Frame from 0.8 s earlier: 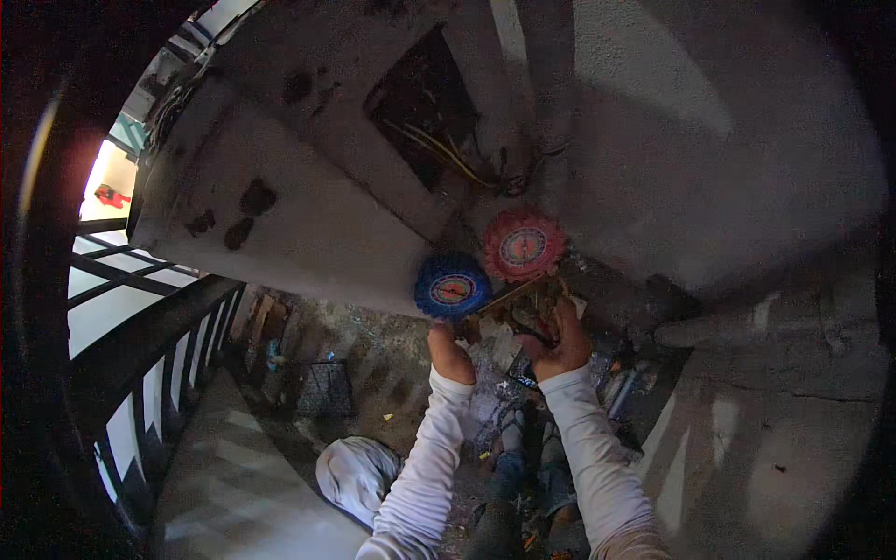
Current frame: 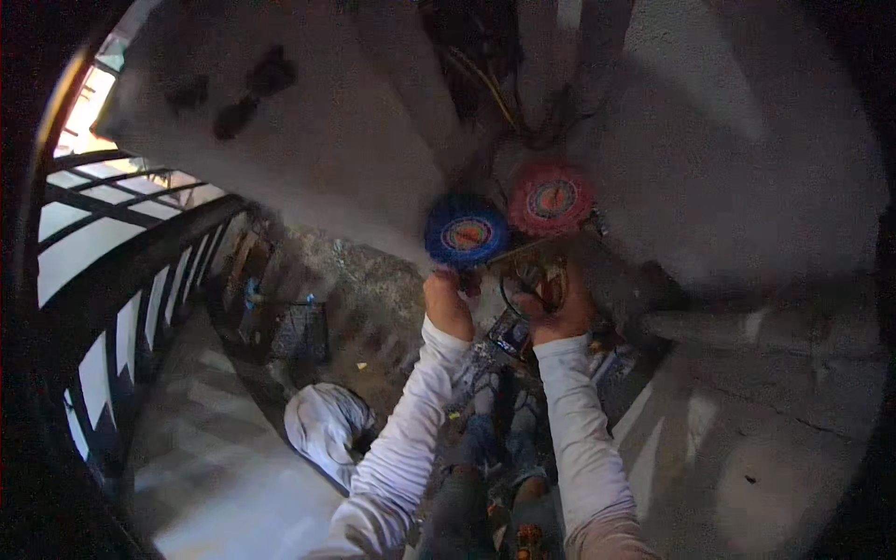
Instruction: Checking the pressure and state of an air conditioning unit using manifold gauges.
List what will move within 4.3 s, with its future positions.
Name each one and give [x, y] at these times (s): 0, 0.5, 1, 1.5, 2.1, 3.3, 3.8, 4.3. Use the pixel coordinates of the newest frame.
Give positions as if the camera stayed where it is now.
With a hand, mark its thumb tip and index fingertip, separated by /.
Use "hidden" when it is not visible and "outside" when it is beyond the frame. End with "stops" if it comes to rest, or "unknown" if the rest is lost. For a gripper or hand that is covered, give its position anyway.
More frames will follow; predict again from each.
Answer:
manifold gauge set with blue and red dials: [514, 234] [527, 229] [531, 222] [535, 215] stops
left hand: [452, 265]/[471, 275] [450, 261]/[474, 280] [455, 255]/[480, 272] [463, 258]/[470, 271] [473, 260]/[472, 257] [459, 255]/[476, 277] [490, 214]/[396, 219] [464, 229]/[387, 247]
right hand: [536, 291]/[562, 268] [531, 295]/[570, 260] [533, 290]/[569, 246] [550, 277]/[574, 243] [550, 280]/[575, 247] [534, 289]/[574, 251] [555, 277]/[573, 250] [534, 294]/[574, 253]

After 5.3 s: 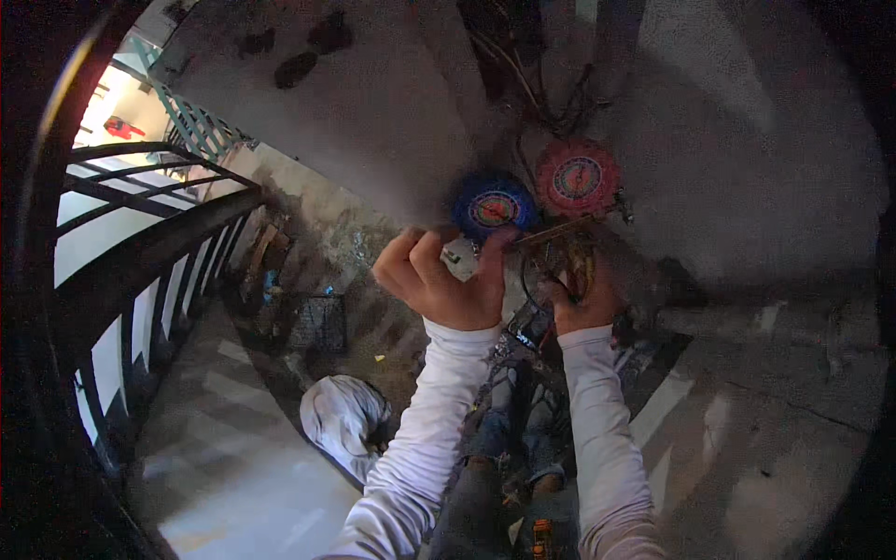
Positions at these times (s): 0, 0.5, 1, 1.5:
left hand: [499, 232]/[447, 231] [469, 208]/[424, 220] [491, 196]/[454, 209] [476, 233]/[448, 243]

